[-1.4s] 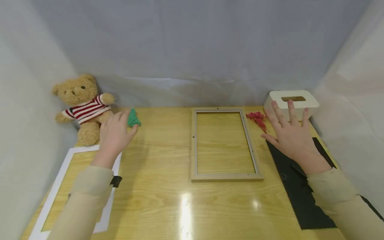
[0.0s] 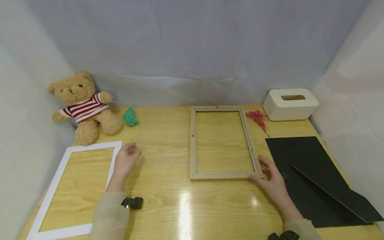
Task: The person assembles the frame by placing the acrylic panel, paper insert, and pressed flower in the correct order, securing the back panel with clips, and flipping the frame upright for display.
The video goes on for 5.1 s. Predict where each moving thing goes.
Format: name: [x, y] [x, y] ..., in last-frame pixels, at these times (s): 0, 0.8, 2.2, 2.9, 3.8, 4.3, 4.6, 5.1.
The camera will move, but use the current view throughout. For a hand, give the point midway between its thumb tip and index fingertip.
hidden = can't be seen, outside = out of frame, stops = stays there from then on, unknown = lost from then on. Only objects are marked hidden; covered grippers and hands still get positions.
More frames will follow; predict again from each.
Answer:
left hand: [135, 146] [135, 145] [139, 145] [135, 149] [136, 152] [137, 154] [138, 158] [135, 155]

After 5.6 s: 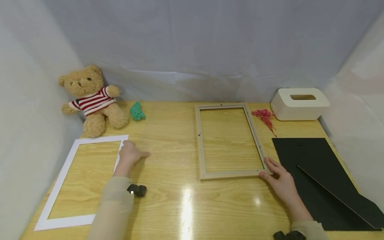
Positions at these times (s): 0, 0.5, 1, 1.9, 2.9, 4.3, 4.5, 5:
clear acrylic panel: [164, 133] [164, 132] [166, 131] [186, 131] [220, 134] [224, 137] stops
left hand: [139, 148] [140, 141] [138, 144] [157, 148] [197, 140] [194, 147] stops
right hand: [255, 163] [255, 163] [255, 164] [248, 165] stops

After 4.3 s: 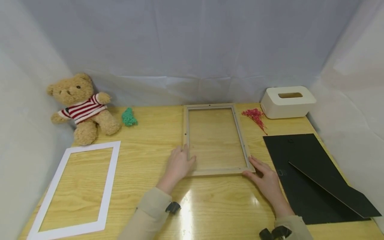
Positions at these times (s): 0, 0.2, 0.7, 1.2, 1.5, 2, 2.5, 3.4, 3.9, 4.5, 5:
left hand: [187, 149] [187, 149] [184, 150] [167, 148] [147, 148] [117, 152] [110, 161] [110, 166] [111, 165] stops

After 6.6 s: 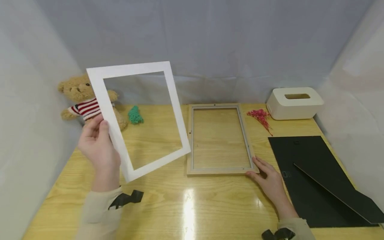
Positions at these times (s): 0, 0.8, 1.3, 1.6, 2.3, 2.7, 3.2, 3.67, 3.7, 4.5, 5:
white paper mat insert: [145, 119] [209, 122] [215, 131] [215, 133] [219, 137] stops
left hand: [104, 117] [174, 113] [184, 119] [185, 122] [187, 128] [187, 127] [179, 133] [177, 144] [177, 145] [182, 155] [187, 158]

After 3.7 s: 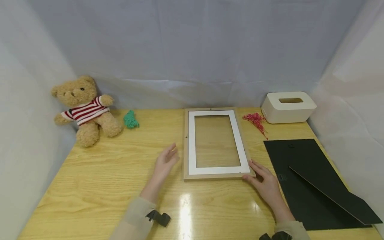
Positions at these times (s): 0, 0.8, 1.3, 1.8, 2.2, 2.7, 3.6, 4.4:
left hand: [173, 149] [179, 159] [183, 162] stops
right hand: [240, 167] [240, 167] [240, 167] [245, 159] [253, 133] [257, 127] [255, 130] [253, 129]

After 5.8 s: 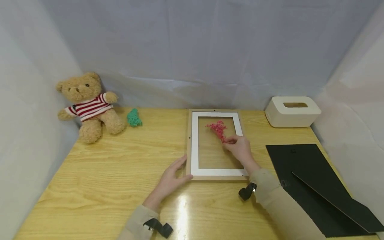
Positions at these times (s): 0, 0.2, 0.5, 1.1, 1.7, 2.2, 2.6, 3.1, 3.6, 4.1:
black back panel with stand: [315, 186] [315, 186] [315, 186] [315, 186] [315, 186] [315, 186] [314, 184] [307, 178] [286, 170] [271, 166]
right hand: [218, 142] [217, 142] [217, 143] [230, 148] [271, 154] [306, 174] [303, 176] [297, 171] [281, 163] [268, 159]

